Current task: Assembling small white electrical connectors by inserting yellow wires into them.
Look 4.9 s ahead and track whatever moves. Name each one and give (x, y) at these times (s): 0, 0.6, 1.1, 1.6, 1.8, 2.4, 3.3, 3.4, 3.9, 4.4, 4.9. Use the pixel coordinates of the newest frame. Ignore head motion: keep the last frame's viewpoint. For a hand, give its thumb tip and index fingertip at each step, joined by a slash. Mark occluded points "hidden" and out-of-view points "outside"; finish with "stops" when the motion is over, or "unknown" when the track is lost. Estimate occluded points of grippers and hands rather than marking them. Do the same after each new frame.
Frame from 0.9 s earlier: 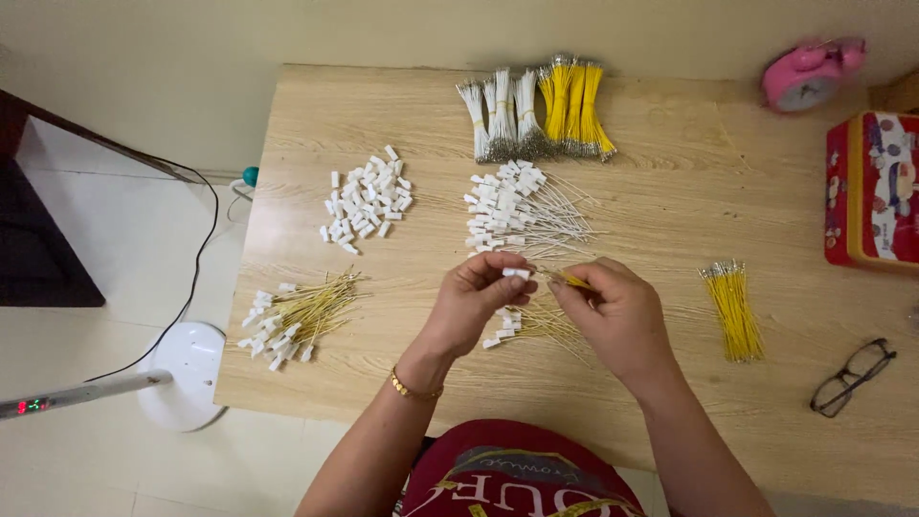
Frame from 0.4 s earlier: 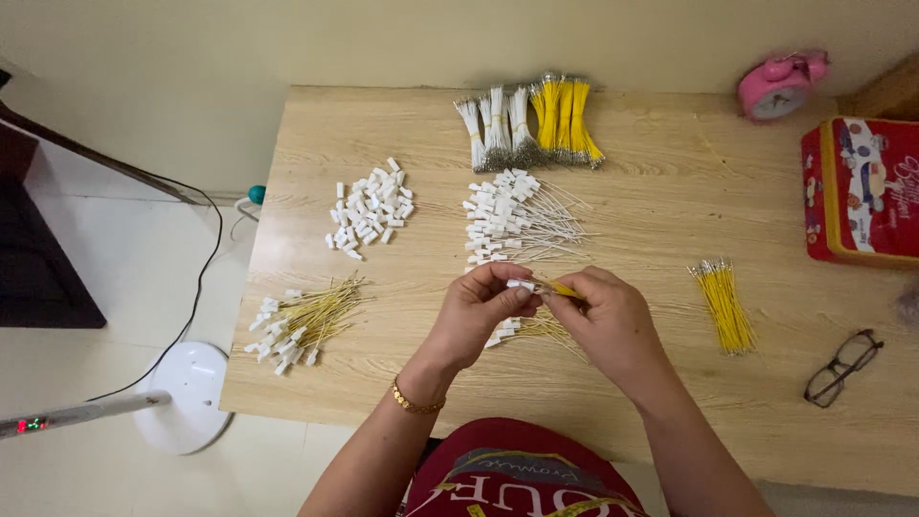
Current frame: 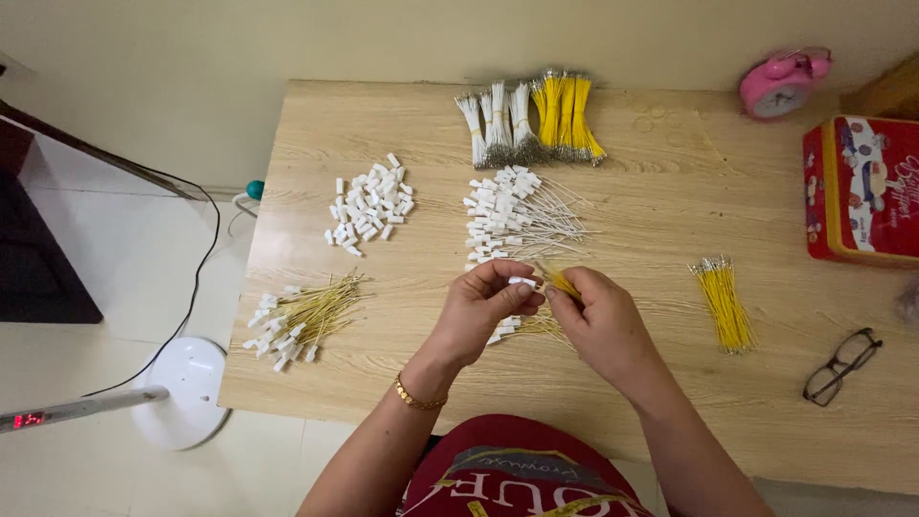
small bunch of yellow wires: (561, 284) (556, 283) (552, 276) (532, 293) (559, 272) (562, 283) (554, 289) (560, 286) (581, 287) (579, 291) (568, 280)
white connector with wire lead: (523, 283) (520, 284) (511, 297) (501, 295) (495, 300) (495, 300) hidden hidden hidden hidden hidden
white connector with wire lead: hidden hidden (477, 269) (477, 269) (479, 271) (483, 276) hidden hidden hidden (532, 289) (533, 293)
left hand: (524, 286)/(527, 269) (524, 284)/(524, 271) (525, 296)/(525, 284) (495, 298)/(496, 291) (488, 275)/(484, 261) (478, 273)/(479, 265) (534, 282)/(534, 277) (531, 282)/(533, 276) (529, 281)/(535, 273) (519, 275)/(529, 279) (519, 279)/(528, 282)
right hand: (550, 297)/(554, 297) (543, 297)/(542, 293) (552, 287)/(557, 299) (536, 304)/(540, 312) (545, 281)/(555, 273) (554, 292)/(554, 293) (556, 299)/(551, 320) (558, 291)/(550, 314) (559, 294)/(557, 297) stops

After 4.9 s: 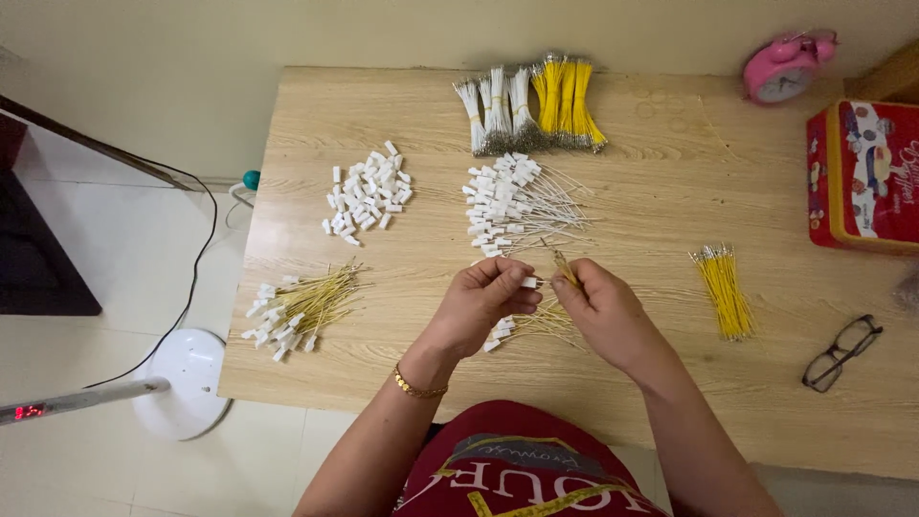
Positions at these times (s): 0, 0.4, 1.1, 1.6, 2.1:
small bunch of yellow wires: (564, 269) (549, 274) (569, 250) (564, 261) (570, 268)
white connector with wire lead: (530, 283) (529, 283) (498, 284) stops
left hand: (516, 268)/(524, 271) (518, 272)/(523, 274) (486, 274)/(481, 262) (475, 261)/(472, 253) (489, 261)/(494, 247)
right hand: (558, 286)/(558, 292) (540, 287)/(544, 286) (570, 258)/(564, 252) (550, 266)/(549, 270) (555, 278)/(554, 277)

